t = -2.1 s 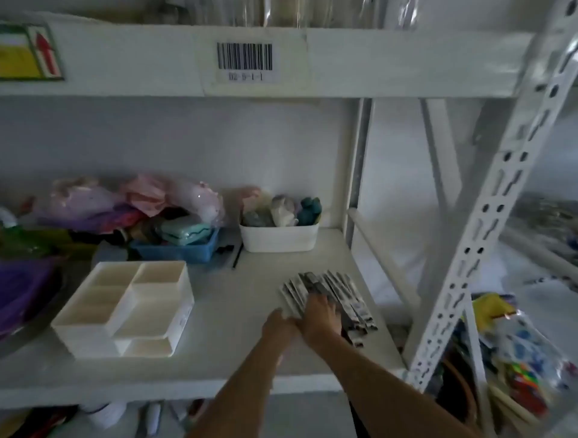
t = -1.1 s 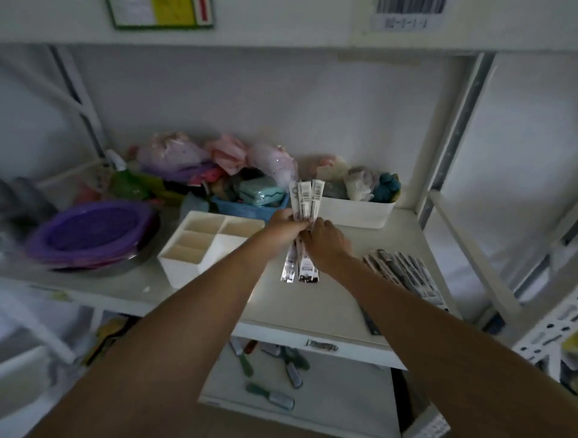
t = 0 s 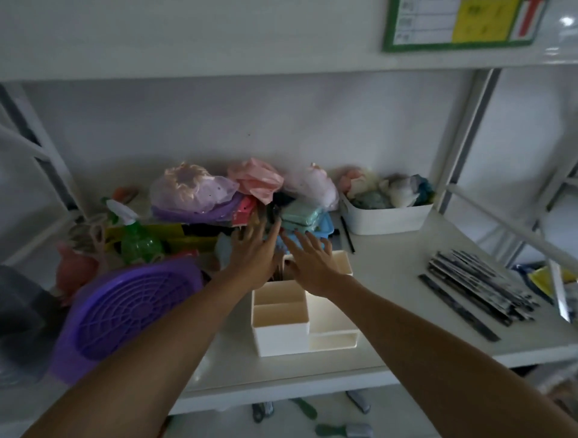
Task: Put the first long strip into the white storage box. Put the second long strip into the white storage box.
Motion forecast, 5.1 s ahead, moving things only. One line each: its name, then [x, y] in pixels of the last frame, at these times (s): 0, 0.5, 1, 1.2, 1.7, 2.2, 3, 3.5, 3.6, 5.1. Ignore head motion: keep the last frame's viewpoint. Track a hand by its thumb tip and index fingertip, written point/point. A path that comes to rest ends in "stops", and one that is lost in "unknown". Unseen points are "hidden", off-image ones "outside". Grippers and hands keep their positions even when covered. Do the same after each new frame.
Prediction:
bunch of long wrapped strips: [468, 291] [468, 291] [454, 277] [459, 284] [423, 265] [291, 229] [284, 234] [283, 250] [282, 253] [292, 254]
left hand: [281, 247]/[276, 216] [410, 269]/[396, 253] [477, 286]/[455, 280] [471, 290]/[471, 293] [443, 268]/[431, 265] [305, 237]/[290, 232] [279, 237]/[273, 219] [287, 264]/[280, 257] [284, 265]/[277, 260] [285, 280]/[284, 274]
right hand: [288, 260]/[283, 230] [432, 273]/[437, 257] [473, 293]/[470, 275] [472, 287]/[466, 279] [451, 268]/[441, 266] [309, 239]/[302, 238] [287, 254]/[292, 247] [287, 214]/[297, 194] [283, 216]/[292, 197] [276, 246]/[277, 244]

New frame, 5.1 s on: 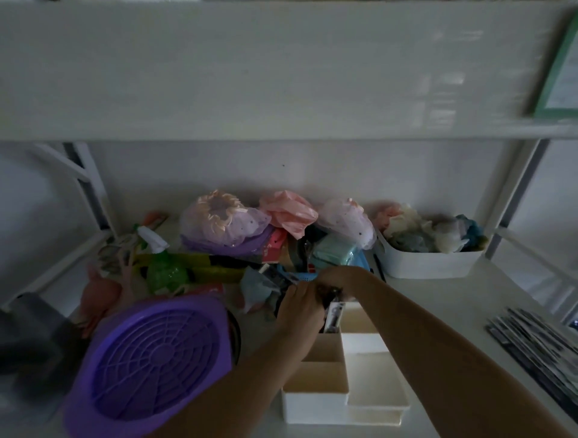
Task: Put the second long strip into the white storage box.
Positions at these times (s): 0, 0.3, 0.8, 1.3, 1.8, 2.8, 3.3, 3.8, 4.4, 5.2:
bunch of long wrapped strips: [330, 300] [320, 275] [343, 241] [368, 224] [312, 216] [306, 305] stops
single long wrapped strip: hidden hidden hidden hidden [269, 332] [269, 332] [269, 332] [267, 335] [265, 270] [329, 297]
left hand: [321, 331]/[321, 325] [324, 314]/[324, 294] [312, 280]/[304, 279] [294, 255]/[279, 244] [326, 219]/[320, 208] [244, 288]/[248, 289] [274, 316]/[278, 310] [280, 325]/[286, 315] [262, 244]/[263, 240] [306, 262]/[311, 263]
right hand: [311, 288]/[314, 288] [325, 271]/[320, 279] [346, 269]/[342, 261] [369, 251]/[367, 239] [315, 238]/[312, 228] [314, 285]/[311, 257] [321, 256]/[318, 238] [310, 269]/[311, 258] [281, 266]/[285, 244] [314, 289]/[312, 282]

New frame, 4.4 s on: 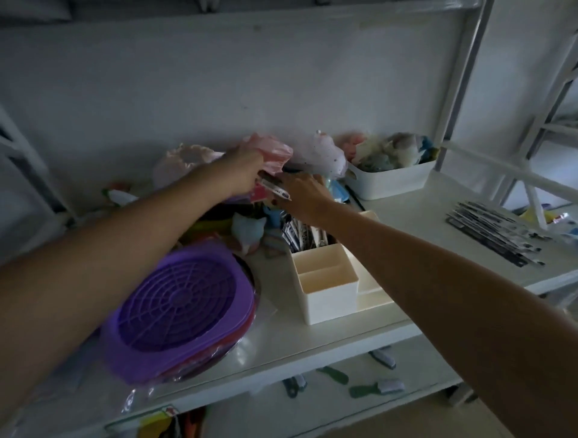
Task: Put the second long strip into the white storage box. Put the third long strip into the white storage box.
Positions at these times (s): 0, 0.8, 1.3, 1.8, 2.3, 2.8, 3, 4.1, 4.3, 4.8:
bunch of long wrapped strips: [488, 237] [488, 237] [488, 237] [488, 237] [497, 235] [479, 237] [469, 235] [306, 203] [312, 199] [323, 212]
single long wrapped strip: [273, 187] [337, 194] hidden hidden hidden hidden hidden hidden hidden hidden
left hand: [256, 176]/[254, 174] [303, 182]/[307, 183] [294, 193]/[295, 187] [440, 208]/[429, 204] [505, 238]/[483, 239] [481, 234]/[481, 237] [479, 247]/[468, 239] [309, 209]/[298, 206] [318, 203]/[298, 189] [312, 201]/[307, 184]
right hand: [278, 195]/[276, 175] [313, 208]/[309, 204] [337, 196]/[333, 189] [434, 218]/[416, 214] [499, 236]/[495, 238] [483, 236]/[471, 235] [471, 230]/[464, 229] [312, 206]/[321, 211] [323, 198]/[328, 165] [335, 191]/[330, 162]

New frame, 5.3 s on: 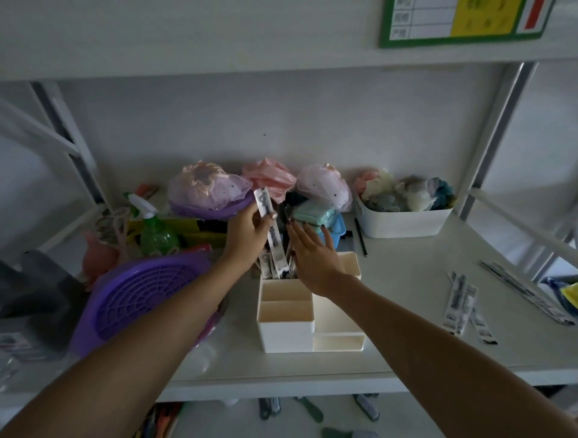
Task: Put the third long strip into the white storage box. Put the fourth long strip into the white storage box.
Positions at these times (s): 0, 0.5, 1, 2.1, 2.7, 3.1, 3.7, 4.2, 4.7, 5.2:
bunch of long wrapped strips: [275, 247] [286, 256] [286, 256] [286, 256] [286, 256] hidden hidden hidden hidden hidden
small bunch of long wrapped strips: [462, 305] [462, 305] [462, 305] [469, 309] [379, 222] [297, 215] [307, 253] [312, 255] hidden hidden
thin bunch of long wrapped strips: [527, 292] [527, 292] [527, 292] [527, 292] [527, 292] [527, 292] [527, 292] [527, 292] [527, 292] [489, 282]
left hand: [272, 211]/[270, 216] [284, 256]/[285, 212] [344, 259]/[338, 226] [501, 336]/[480, 329] [391, 238]/[389, 239] [306, 202]/[296, 200] [304, 247]/[302, 222] [414, 248]/[408, 219] [527, 297]/[494, 285] [497, 278]/[478, 286]
right hand: [293, 254]/[288, 219] [312, 236]/[306, 204] [359, 256]/[354, 224] [497, 333]/[517, 334] [392, 234]/[384, 224] [304, 217]/[298, 212] [300, 264]/[303, 248] [417, 251]/[409, 233] [543, 297]/[532, 290] [499, 286]/[503, 295]

